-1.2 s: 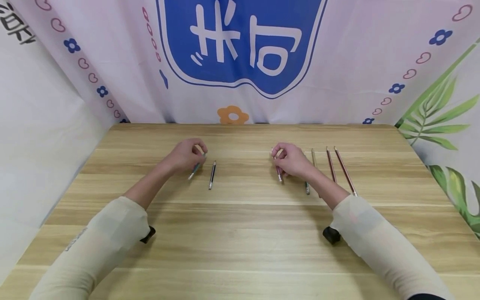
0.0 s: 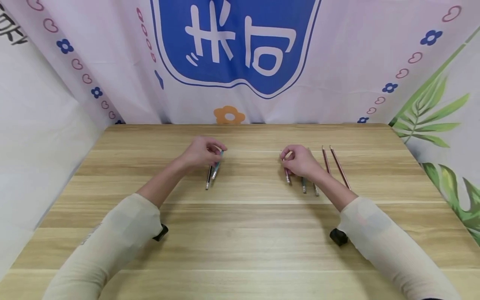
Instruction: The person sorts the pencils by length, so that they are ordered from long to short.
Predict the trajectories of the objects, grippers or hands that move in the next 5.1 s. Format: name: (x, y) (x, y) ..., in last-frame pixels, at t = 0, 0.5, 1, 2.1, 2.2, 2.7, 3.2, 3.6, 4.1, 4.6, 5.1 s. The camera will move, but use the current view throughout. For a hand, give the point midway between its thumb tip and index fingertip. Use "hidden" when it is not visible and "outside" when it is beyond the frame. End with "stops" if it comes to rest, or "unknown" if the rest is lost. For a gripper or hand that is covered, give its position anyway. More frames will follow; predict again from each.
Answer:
short blue pencil: (217, 165) (229, 165) (235, 166) (249, 169) (251, 169) (260, 171) (265, 172) (269, 171) (275, 171) (278, 173) (279, 172)
left hand: (217, 156) (229, 157) (236, 159) (248, 162) (250, 162) (258, 164) (263, 165) (267, 164) (273, 165) (276, 167) (276, 166)

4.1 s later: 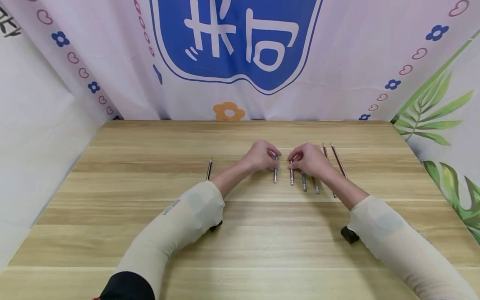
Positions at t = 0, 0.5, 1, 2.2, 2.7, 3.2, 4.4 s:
left hand: (273, 162) (276, 164) (277, 164) (261, 161) (243, 157) (222, 155) (196, 157)
right hand: (282, 164) (282, 164) (282, 163) (276, 160) (264, 162) (248, 162) (208, 168)

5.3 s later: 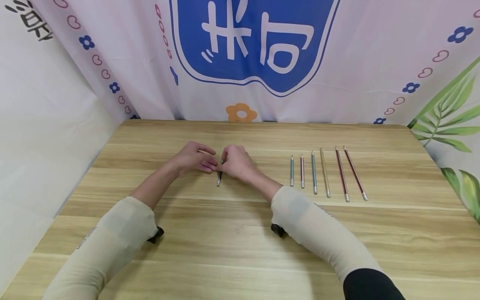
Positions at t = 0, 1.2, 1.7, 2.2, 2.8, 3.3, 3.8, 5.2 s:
short black pencil: (220, 172) (231, 171) (241, 168) (256, 166) (266, 166) (271, 166) (276, 167) (282, 169)
left hand: (209, 156) (213, 155) (221, 153) (235, 152) (245, 152) (254, 152) (262, 153) (261, 150)
right hand: (212, 166) (221, 163) (232, 160) (246, 158) (257, 158) (262, 157) (266, 157) (274, 161)

